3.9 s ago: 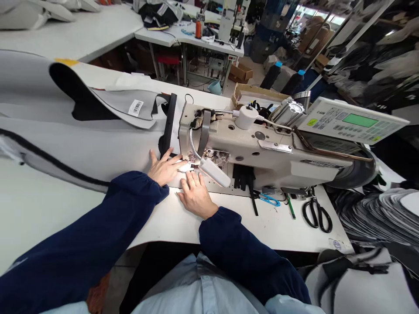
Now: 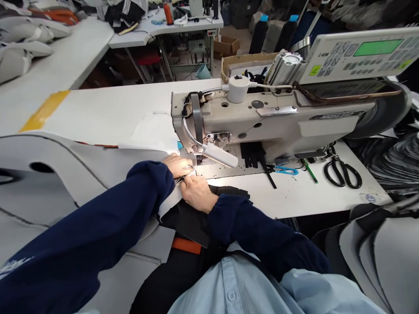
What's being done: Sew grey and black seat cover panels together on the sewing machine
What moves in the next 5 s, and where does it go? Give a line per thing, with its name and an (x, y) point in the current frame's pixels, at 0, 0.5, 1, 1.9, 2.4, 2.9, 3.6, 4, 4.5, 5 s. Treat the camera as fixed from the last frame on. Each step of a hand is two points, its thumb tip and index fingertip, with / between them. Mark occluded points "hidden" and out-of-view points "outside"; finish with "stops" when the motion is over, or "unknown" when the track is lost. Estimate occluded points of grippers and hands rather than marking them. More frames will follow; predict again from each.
grey and black seat cover: (111, 209) (103, 201) (99, 203) (112, 198) (109, 194) (104, 198) (113, 195) (117, 189) (124, 165) (123, 173)
left hand: (191, 169)/(189, 169) (191, 167)/(187, 170) (189, 170)/(188, 166) (191, 158)/(190, 161) (193, 154)/(194, 153) (192, 156)/(193, 157) (201, 174)/(203, 167) (197, 169)/(199, 172) (198, 166)/(196, 163) (196, 168)/(199, 168)
right hand: (186, 185)/(185, 186) (193, 191)/(185, 188) (198, 182)/(195, 172) (204, 169)/(202, 169) unknown

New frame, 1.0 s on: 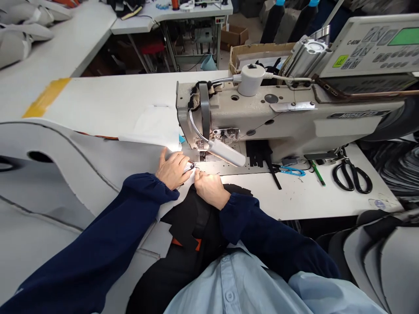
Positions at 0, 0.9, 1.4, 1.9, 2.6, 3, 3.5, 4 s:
grey and black seat cover: (98, 196) (112, 191) (109, 186) (104, 191) (113, 188) (118, 183) (124, 158) (123, 166)
left hand: (192, 166)/(190, 161) (194, 154)/(192, 157) (196, 149)/(197, 149) (195, 151)/(195, 152) (204, 171)/(206, 164) (200, 166)/(202, 168) (201, 163)/(198, 159) (198, 164)/(201, 164)
right hand: (200, 179)/(197, 168) (207, 165)/(205, 166) unknown

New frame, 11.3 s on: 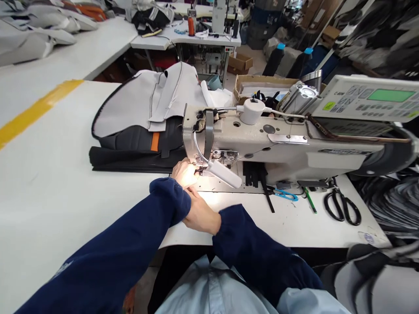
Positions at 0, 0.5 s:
right hand: (178, 212)/(176, 208) (203, 201)/(195, 198)

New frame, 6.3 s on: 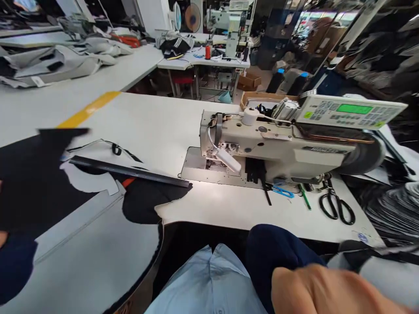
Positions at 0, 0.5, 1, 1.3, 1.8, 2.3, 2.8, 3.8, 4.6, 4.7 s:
grey and black seat cover: hidden (90, 191) (85, 202) (100, 191) (92, 195) (98, 189) (101, 187) (117, 205) (127, 206) (126, 207)

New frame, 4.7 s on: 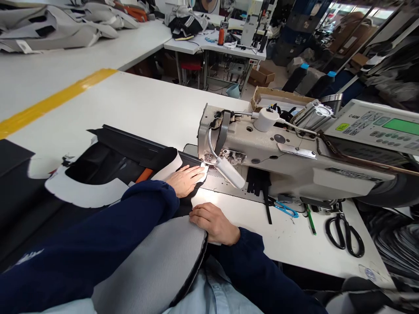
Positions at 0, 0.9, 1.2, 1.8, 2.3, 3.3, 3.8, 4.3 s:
grey and black seat cover: (98, 214) (89, 216) (91, 214) (101, 205) (106, 202) (110, 202) (114, 199) (120, 189)
left hand: (193, 183)/(204, 175) (192, 182)/(203, 176) (197, 173)/(205, 170) (198, 177)/(200, 178) (196, 178)/(198, 179) (197, 180)/(199, 181) (200, 182)/(199, 186) (200, 179)/(201, 183)
right hand: (194, 227)/(187, 222) (194, 225)/(188, 222) (205, 202)/(196, 191) (197, 187)/(195, 192) (202, 181)/(198, 187) (213, 200)/(205, 195) (222, 192)/(207, 191) (213, 182)/(208, 180)

